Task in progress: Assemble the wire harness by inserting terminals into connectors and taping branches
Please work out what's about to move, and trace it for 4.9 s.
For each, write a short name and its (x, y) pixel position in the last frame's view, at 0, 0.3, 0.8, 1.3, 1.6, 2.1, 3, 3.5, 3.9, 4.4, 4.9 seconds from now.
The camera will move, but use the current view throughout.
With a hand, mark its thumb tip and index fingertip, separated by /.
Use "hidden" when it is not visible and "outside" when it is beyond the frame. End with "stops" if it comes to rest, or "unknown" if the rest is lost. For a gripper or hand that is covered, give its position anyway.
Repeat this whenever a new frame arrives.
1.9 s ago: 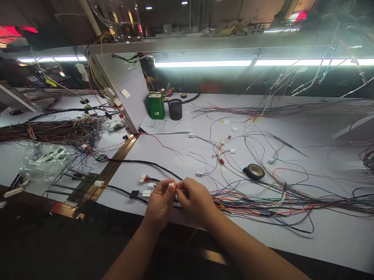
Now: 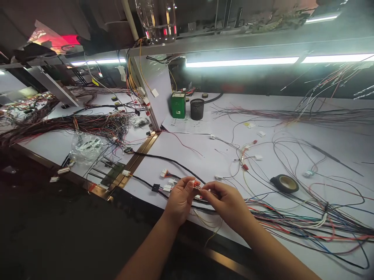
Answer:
multicolored wire harness: (251, 212) (251, 210) (247, 209) (241, 208) (245, 207) (258, 210) (243, 214) (246, 211) stops
teal connector with thin wires: (307, 173) (307, 173) (307, 173) (307, 173) (307, 173) (307, 173) (307, 173) (307, 173) (311, 167) (254, 154) (164, 134)
left hand: (193, 182)/(193, 180) (192, 183)/(193, 181) (193, 185)/(193, 182) (196, 187)/(195, 183) (196, 187)/(197, 183) (207, 200)/(204, 198) (200, 202)/(194, 202) (191, 208)/(199, 199) unknown
right hand: (203, 191)/(202, 194) (205, 187)/(205, 193) (201, 189)/(202, 193) (199, 190)/(198, 193) (202, 188)/(200, 191) (203, 207)/(200, 201) (230, 194)/(224, 167) (307, 146)/(296, 140) (319, 165)/(310, 164) (245, 176)/(226, 153) (299, 153)/(285, 153)

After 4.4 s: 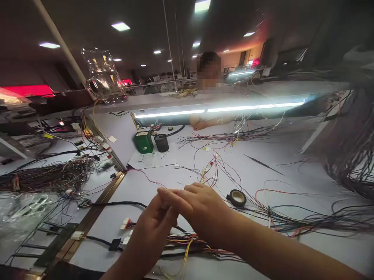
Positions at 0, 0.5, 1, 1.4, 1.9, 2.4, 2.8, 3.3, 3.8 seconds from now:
multicolored wire harness: (216, 249) (216, 249) (216, 249) (216, 249) (216, 249) (216, 249) (207, 237) (212, 240) (215, 238)
teal connector with thin wires: (200, 181) (110, 184) (162, 189) (164, 183) (170, 187) stops
small white connector with black wires: (185, 209) (185, 209) (185, 209) (185, 209) (185, 209) (185, 209) (185, 209) (185, 209) (197, 205)
left hand: (178, 205)/(178, 194) (124, 184)/(123, 186) (168, 185)/(167, 188) (164, 180)/(164, 181) (193, 208)/(196, 206) (176, 202)/(179, 198) (189, 236)/(189, 216) (191, 251)/(197, 245) (193, 229)/(196, 225)
right hand: (177, 209)/(157, 193) (231, 172)/(224, 174) (254, 163)/(252, 144) (201, 197)/(191, 195) (209, 178)/(205, 178) (192, 207)/(193, 192) (204, 195)/(202, 180) (190, 202)/(182, 199) (202, 210)/(199, 205)

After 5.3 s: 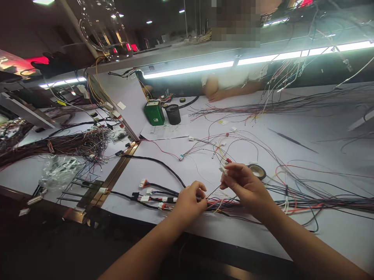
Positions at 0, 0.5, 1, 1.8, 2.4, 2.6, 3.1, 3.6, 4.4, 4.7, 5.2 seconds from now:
multicolored wire harness: (225, 205) (226, 207) (227, 206) (223, 206) (220, 205) (217, 205) (210, 209) stops
small white connector with black wires: (223, 170) (224, 182) (208, 197) (180, 179) (163, 168) (169, 160) (172, 159) (158, 180) (158, 189) (161, 190) (163, 191)
left hand: (205, 201)/(207, 193) (207, 200)/(208, 192) (204, 196)/(202, 194) (187, 188)/(193, 188) (164, 166)/(167, 164) (168, 162)/(169, 158) (173, 158)/(174, 156) (159, 176)/(162, 173) (157, 187)/(158, 182) (158, 187)/(159, 184) (159, 188)/(159, 185)
right hand: (227, 178)/(226, 170) (228, 189)/(224, 182) (218, 200)/(215, 204) (213, 194)/(207, 186) (213, 193)/(206, 190) (199, 195)/(194, 193) (180, 187)/(181, 189) (189, 174)/(188, 160) (173, 180)/(169, 174) (168, 190)/(166, 187) (170, 190)/(169, 190)

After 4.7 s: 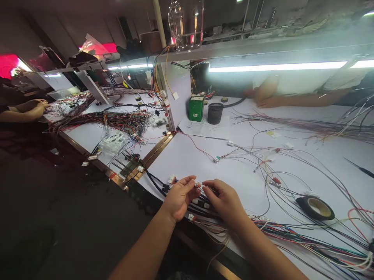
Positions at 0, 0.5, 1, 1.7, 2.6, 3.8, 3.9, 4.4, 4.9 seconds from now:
left hand: (195, 181)/(195, 178) (196, 183)/(195, 179) (200, 186)/(198, 184) (202, 187)/(201, 184) (201, 186)/(201, 183) (201, 183)/(199, 180) (198, 181)/(197, 180) stops
right hand: (205, 187)/(202, 184) (206, 188)/(204, 187) (206, 189)/(205, 192) (207, 191)/(206, 194) (206, 191)/(207, 196) (210, 190)/(212, 194) (215, 189)/(217, 192) (225, 172)/(222, 158) (250, 275)/(236, 273)

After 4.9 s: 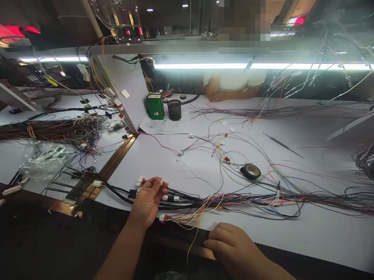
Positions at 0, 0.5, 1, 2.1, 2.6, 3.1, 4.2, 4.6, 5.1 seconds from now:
teal connector with thin wires: (181, 153) (181, 153) (181, 153) (177, 159) (179, 163) (167, 170) stops
small white connector with black wires: (161, 183) (161, 183) (161, 183) hidden hidden (169, 175) (172, 188) (171, 190) (176, 190)
left hand: (160, 181)/(160, 181) (160, 181)/(159, 180) (159, 181)/(160, 180) (176, 160)/(179, 163) (174, 166)/(177, 169) (165, 175)/(163, 171) (170, 189)/(166, 186) (171, 190)/(167, 187) (177, 190)/(174, 187)
right hand: (215, 246)/(206, 249) (245, 204)/(243, 200) (249, 176)/(240, 173) (207, 155)/(202, 156) (236, 162)/(232, 155) (221, 147)/(219, 146) (185, 189)/(184, 194) (182, 193)/(182, 197) (183, 189)/(186, 198)

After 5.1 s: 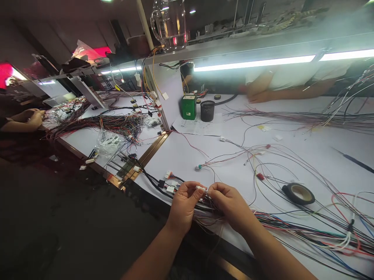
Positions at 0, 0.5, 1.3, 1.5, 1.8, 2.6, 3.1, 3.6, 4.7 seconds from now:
multicolored wire harness: (257, 219) (257, 219) (240, 212) (240, 212) (240, 215) (242, 205) (242, 207) (244, 210) (246, 212)
small white connector with black wires: (201, 189) (201, 189) (187, 175) (186, 189) hidden hidden hidden hidden hidden
left hand: (203, 190)/(200, 186) (203, 190)/(199, 186) (190, 176)/(188, 173) (187, 192)/(190, 186) (192, 226)/(196, 215) (211, 163)/(211, 152) (199, 192)/(198, 190) (204, 194)/(205, 195) (202, 177)/(199, 174)
right hand: (208, 190)/(211, 199) (206, 190)/(208, 197) (219, 194)/(214, 193) (223, 197)/(216, 191) (225, 199)/(218, 194) (214, 174)/(208, 175) (211, 186)/(212, 186) (217, 182)/(219, 180) (223, 202)/(227, 206)

